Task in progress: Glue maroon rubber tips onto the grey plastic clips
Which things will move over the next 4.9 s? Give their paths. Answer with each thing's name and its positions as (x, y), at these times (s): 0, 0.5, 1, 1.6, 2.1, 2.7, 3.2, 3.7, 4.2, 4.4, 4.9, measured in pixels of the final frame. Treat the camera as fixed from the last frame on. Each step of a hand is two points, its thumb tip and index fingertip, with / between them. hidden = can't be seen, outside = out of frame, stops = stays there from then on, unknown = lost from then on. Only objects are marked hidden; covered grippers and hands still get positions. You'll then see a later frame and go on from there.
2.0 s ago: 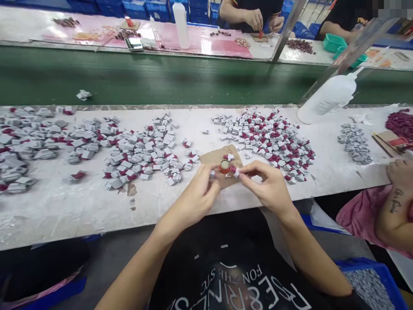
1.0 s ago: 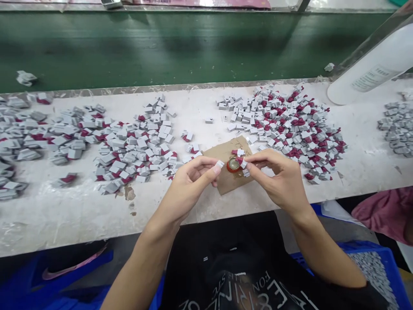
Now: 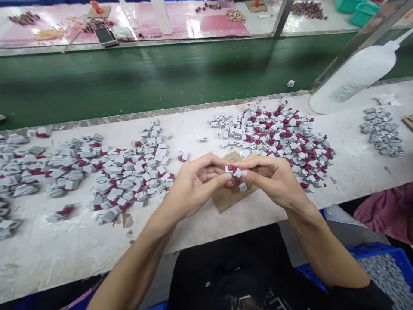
grey clip with maroon tip: (236, 171) (193, 95) (149, 94) (61, 94) stops
grey clip with maroon tip: hidden hidden (267, 131) (261, 148) (239, 178) (262, 153) (264, 148) (240, 124) (191, 83) (206, 83) (197, 83)
small grey plastic piece: (203, 139) (203, 139) (203, 139) (205, 146) (211, 155) (227, 155) (235, 156) (227, 147) hidden hidden hidden
grey clip with maroon tip: (291, 84) (291, 84) (291, 84) (291, 84) (291, 84) (291, 84) (291, 84) (291, 84) (204, 90) (222, 81) (273, 152)
left hand: (240, 176)/(234, 171) (195, 100)/(189, 101) (192, 117)/(192, 110) (210, 149)/(207, 145) (219, 157)/(216, 153) (236, 163)/(229, 156) (246, 161)/(240, 157) (238, 152)/(233, 148) (195, 95)/(189, 95) (208, 95)/(203, 93) (214, 125)/(219, 121)
right hand: (237, 174)/(233, 168) (262, 142)/(259, 138) (262, 144)/(261, 143) (250, 160)/(249, 153) (240, 182)/(234, 179) (253, 161)/(251, 158) (250, 158)/(249, 154) (234, 151)/(231, 147) (205, 95)/(201, 90) (218, 87)/(219, 86) (276, 150)/(271, 149)

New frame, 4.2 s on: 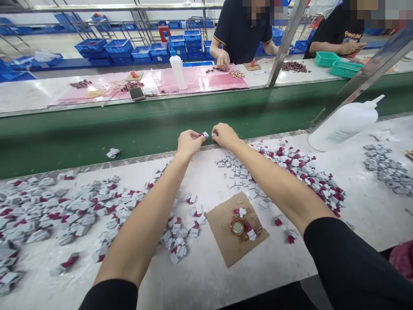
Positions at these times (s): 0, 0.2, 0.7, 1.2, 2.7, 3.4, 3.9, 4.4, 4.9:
grey clip with maroon tip: (204, 135) (217, 133) (117, 158) stops
grey clip with maroon tip: (214, 135) (230, 129) (284, 202) (279, 232) (252, 245) (267, 215) (261, 216) (225, 138) (219, 139)
small grey plastic piece: hidden hidden hidden (224, 172) (231, 203) (249, 199) (246, 205) hidden hidden
grey clip with maroon tip: hidden hidden hidden (312, 142) (312, 142) (312, 142) (312, 142) (245, 134) (251, 154)
left hand: (206, 138)/(201, 138) (216, 136)/(213, 135) (223, 165)/(228, 161) (222, 177)/(225, 173) (238, 212)/(233, 200) (259, 206)/(251, 197) (261, 211)/(253, 203) (226, 142)/(221, 141) (222, 151)/(224, 141)
right hand: (215, 137)/(211, 133) (226, 132)/(227, 131) (286, 201)/(281, 195) (270, 228)/(271, 217) (254, 232)/(247, 233) (268, 199)/(264, 196) (258, 204)/(255, 202) (247, 136)/(247, 134) (248, 159)/(250, 153)

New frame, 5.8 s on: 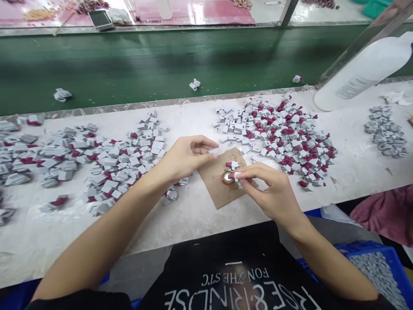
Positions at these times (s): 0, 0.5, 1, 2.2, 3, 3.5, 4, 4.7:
grey clip with maroon tip: (236, 177) (240, 169) (258, 146) (253, 155) (219, 80) (202, 58) stops
small grey plastic piece: (214, 152) (221, 149) (244, 144) (248, 156) hidden hidden hidden hidden
grey clip with maroon tip: (297, 79) (297, 79) (297, 79) (297, 79) (232, 82) (241, 93) (246, 151) (236, 178)
left hand: (222, 157)/(218, 150) (229, 155)/(223, 148) (251, 151)/(248, 142) (254, 160)/(255, 158) (219, 84)/(214, 81) (245, 108)/(246, 101) (239, 151)/(239, 151) (214, 133)/(215, 130)
right hand: (242, 179)/(235, 180) (245, 172)/(243, 171) (262, 149)/(267, 145) (257, 162)/(261, 156) (229, 85)/(229, 81) (248, 86)/(245, 96) (251, 155)/(246, 150) (242, 180)/(234, 180)

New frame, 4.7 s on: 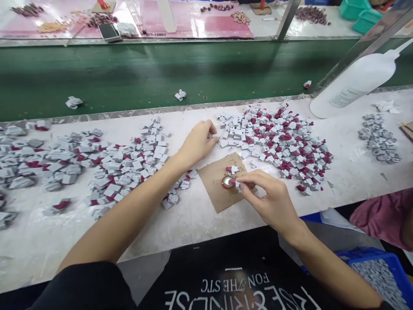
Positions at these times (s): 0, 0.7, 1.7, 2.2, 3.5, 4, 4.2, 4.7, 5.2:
grey clip with maroon tip: (236, 183) (234, 184) (256, 146) (253, 144) (203, 78) stops
small grey plastic piece: (215, 136) (207, 143) (242, 146) (244, 146) hidden hidden hidden hidden hidden
grey clip with maroon tip: (307, 84) (307, 84) (307, 84) (307, 84) (235, 120) (242, 156) (246, 165) (240, 179) (235, 182)
left hand: (215, 138)/(215, 135) (207, 146)/(209, 143) (248, 152)/(249, 145) (250, 153)/(249, 148) (234, 119)/(235, 118) (236, 154)/(238, 152) (222, 148)/(225, 145) (228, 140)/(229, 139) (217, 151)/(219, 149)
right hand: (242, 184)/(234, 184) (241, 183)/(232, 184) (259, 148)/(253, 145) (254, 148)/(249, 144) (230, 122)/(237, 115) (241, 159)/(245, 155) (248, 167)/(249, 165) (244, 180)/(242, 179) (238, 182)/(234, 184)

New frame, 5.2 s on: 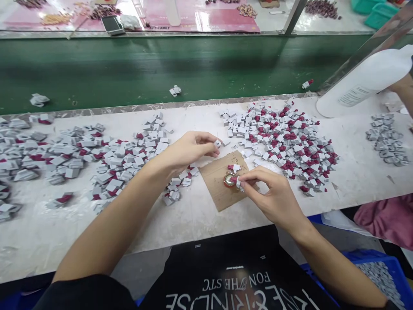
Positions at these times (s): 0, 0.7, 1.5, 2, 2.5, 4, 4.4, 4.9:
grey clip with maroon tip: (237, 181) (235, 184) (262, 146) (258, 144) (230, 84) (196, 76) stops
small grey plastic piece: (217, 144) (211, 145) (246, 147) (243, 150) hidden hidden hidden hidden
grey clip with maroon tip: (307, 84) (307, 84) (307, 84) (307, 84) (257, 81) (248, 146) (253, 152) (239, 180)
left hand: (220, 149)/(222, 146) (215, 151)/(213, 145) (252, 152)/(252, 145) (251, 158)/(248, 152) (228, 91)/(226, 89) (246, 148)/(251, 147) (230, 135)/(236, 128) (224, 122)/(225, 120)
right hand: (241, 181)/(236, 183) (240, 182)/(236, 185) (262, 149)/(258, 147) (252, 153)/(249, 150) (263, 85)/(264, 77) (250, 152)/(253, 145) (251, 157)/(253, 154) (242, 184)/(235, 183)

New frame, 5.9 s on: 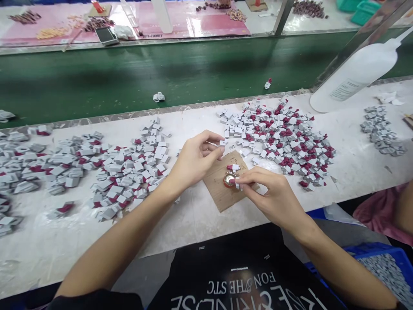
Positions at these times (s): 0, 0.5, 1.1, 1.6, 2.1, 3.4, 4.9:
grey clip with maroon tip: (236, 183) (258, 149) (255, 150) (247, 139) (208, 88) (196, 83) (196, 83)
small grey plastic piece: (223, 144) (237, 148) (242, 148) (240, 139) hidden hidden hidden
grey clip with maroon tip: (268, 84) (268, 84) (268, 84) (268, 84) (223, 81) (240, 153) (232, 179)
left hand: (223, 150)/(225, 142) (242, 154)/(239, 147) (248, 155)/(245, 148) (248, 147)/(244, 142) (209, 95)/(204, 92) (236, 155)/(236, 150) (208, 145)/(213, 145)
right hand: (239, 183)/(231, 185) (261, 152)/(263, 150) (258, 153)/(258, 149) (246, 146)/(247, 143) (222, 90)/(217, 80) (246, 157)/(245, 157) (239, 181)/(231, 183)

